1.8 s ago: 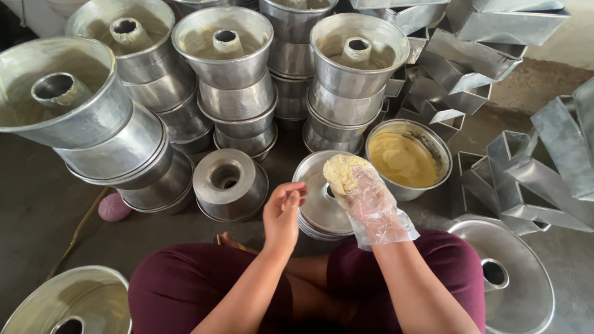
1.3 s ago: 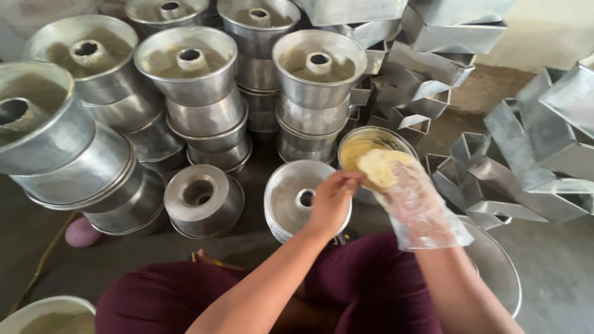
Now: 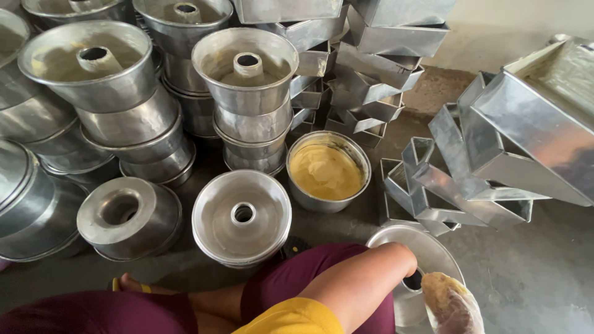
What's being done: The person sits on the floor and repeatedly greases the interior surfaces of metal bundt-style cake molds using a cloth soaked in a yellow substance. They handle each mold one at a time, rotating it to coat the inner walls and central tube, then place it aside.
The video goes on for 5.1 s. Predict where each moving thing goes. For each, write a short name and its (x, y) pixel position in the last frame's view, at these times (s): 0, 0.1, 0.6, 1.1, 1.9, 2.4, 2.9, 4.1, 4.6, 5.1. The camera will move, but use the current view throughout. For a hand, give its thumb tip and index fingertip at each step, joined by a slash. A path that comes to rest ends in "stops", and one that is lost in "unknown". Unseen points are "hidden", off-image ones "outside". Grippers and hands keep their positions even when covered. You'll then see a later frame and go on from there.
round metal bundt mold: (415, 281) (415, 281) (419, 281) (456, 285) (333, 212) (157, 197) (128, 204) (118, 219) (117, 212) (133, 228)
yellow grease-soaked cloth: hidden hidden hidden hidden hidden hidden (87, 231) (90, 297) (127, 266) (123, 286)
left hand: (397, 262)/(391, 237) (395, 259)/(390, 234) (396, 252)/(386, 217) (427, 256)/(413, 253) (263, 221)/(257, 186) (64, 234)/(104, 196) (53, 231)/(111, 207) (28, 258)/(75, 223) (22, 250)/(77, 214) (44, 256)/(99, 223)

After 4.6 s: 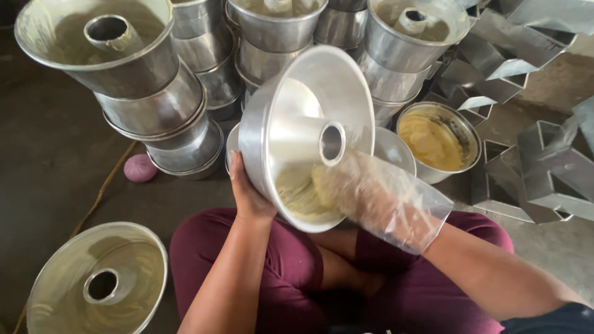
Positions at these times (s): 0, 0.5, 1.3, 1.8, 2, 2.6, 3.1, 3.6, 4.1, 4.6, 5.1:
round metal bundt mold: (308, 139) (330, 154) (318, 144) (313, 151) (320, 145) (290, 119) (317, 137) (333, 140) (329, 137) (308, 137) (328, 144)
yellow grease-soaked cloth: (329, 184) (312, 200) (332, 184) (324, 220) (343, 173) (469, 100) (419, 121) (417, 123) (407, 130) (308, 193) (359, 181)
left hand: (235, 156)/(261, 137) (257, 163)/(285, 146) (247, 168)/(274, 137) (261, 170)/(271, 141) (267, 176)/(278, 143) (243, 148)/(250, 130) (260, 145)/(271, 133) (263, 137)/(289, 128) (257, 140)/(291, 128) (253, 154)/(265, 128) (302, 174)/(300, 135)
right hand: (343, 168)/(316, 167) (321, 178)/(301, 179) (327, 170)/(319, 154) (307, 201)/(292, 189) (313, 187)/(298, 170) (429, 115)/(426, 91) (407, 125)/(404, 115) (411, 124)/(410, 122) (427, 117)/(401, 109) (316, 184)/(295, 174) (339, 160)/(319, 151)

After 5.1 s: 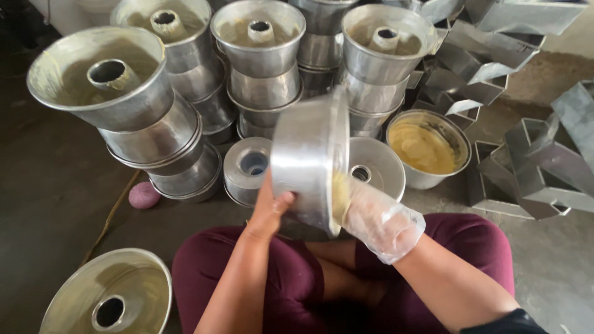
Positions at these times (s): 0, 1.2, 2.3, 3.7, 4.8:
round metal bundt mold: (311, 161) (303, 163) (320, 154) (301, 164) (302, 160)
yellow grease-soaked cloth: (341, 194) (309, 207) (360, 169) (309, 208) (303, 165)
left hand: (287, 192)/(286, 155) (251, 173)/(270, 159) (321, 212)/(312, 171) (253, 178)/(270, 165) (249, 168)/(268, 156)
right hand: (320, 176)/(301, 169) (314, 203)/(300, 196) (331, 167)/(315, 166) (300, 201)/(288, 195) (326, 164)/(315, 148)

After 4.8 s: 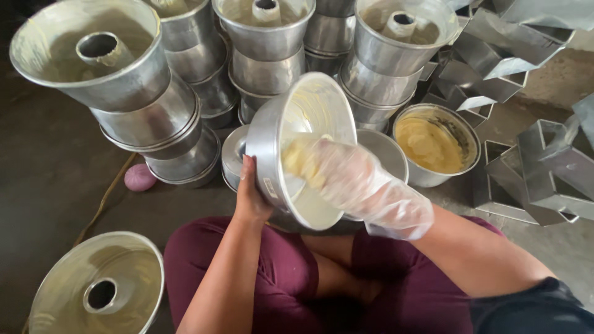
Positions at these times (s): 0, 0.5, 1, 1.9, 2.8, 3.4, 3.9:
round metal bundt mold: (302, 151) (308, 158) (312, 165) (329, 166) (331, 165) (343, 174) (334, 169)
yellow grease-soaked cloth: (302, 158) (303, 170) (304, 184) (439, 126) (415, 135) (376, 122) (367, 124)
left hand: (246, 157)/(266, 146) (276, 184)/(294, 163) (246, 156)/(279, 154) (266, 165)/(282, 157) (275, 163)/(292, 157) (277, 156)/(302, 150) (253, 156)/(291, 147)
right hand: (326, 158)/(316, 141) (309, 153)/(290, 138) (294, 195)/(281, 186) (428, 118)/(432, 109) (404, 134)/(405, 125) (379, 125)/(369, 128) (353, 126)/(342, 122)

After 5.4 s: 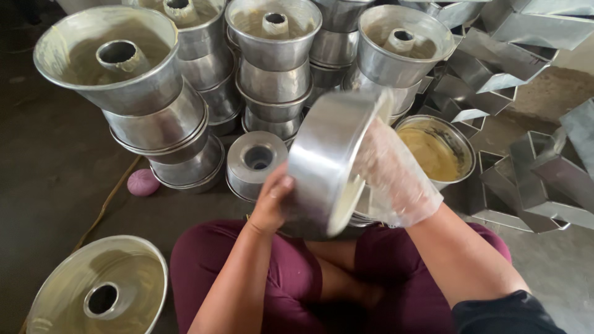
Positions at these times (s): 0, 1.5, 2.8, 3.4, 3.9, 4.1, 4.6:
round metal bundt mold: (334, 160) (311, 154) (314, 157) (307, 152) (308, 135) (305, 138) (312, 147)
yellow grease-soaked cloth: hidden hidden (338, 115) (329, 198) (309, 129) (295, 164) (351, 167)
left hand: (286, 180)/(304, 160) (280, 184)/(297, 162) (235, 150)/(269, 133) (234, 154)/(266, 136) (258, 163)/(280, 147) (246, 164)/(267, 145) (236, 148)/(265, 130)
right hand: (346, 121)/(331, 115) (326, 107)/(301, 113) (357, 110)/(337, 111) (340, 173)/(326, 178) (314, 143)/(297, 146) (298, 161)/(283, 167) (354, 143)/(341, 151)

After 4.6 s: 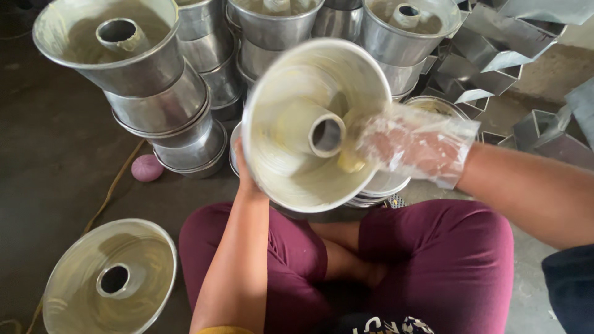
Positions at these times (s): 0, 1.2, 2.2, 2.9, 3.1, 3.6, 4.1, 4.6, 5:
round metal bundt mold: (316, 126) (325, 136) (320, 130) (332, 145) (321, 133) (304, 117) (320, 130) (336, 143) (325, 136)
yellow grease-soaked cloth: (355, 144) (358, 147) (285, 175) (361, 96) (369, 131) (307, 175) (353, 56) (336, 115) (335, 162)
left hand: (240, 128)/(268, 110) (243, 134)/(278, 119) (244, 133)/(276, 118) (250, 122)/(293, 116) (246, 127)/(281, 116) (250, 143)/(257, 122) (263, 144)/(282, 123) (265, 137)/(293, 128) (266, 137)/(287, 127)
right hand: (359, 120)/(345, 128) (352, 147)/(338, 152) (303, 189)/(292, 196) (371, 92)/(359, 95) (372, 116)/(360, 119) (321, 179)/(306, 183) (362, 51)/(340, 47) (360, 141)/(348, 125) (343, 172)/(332, 154)

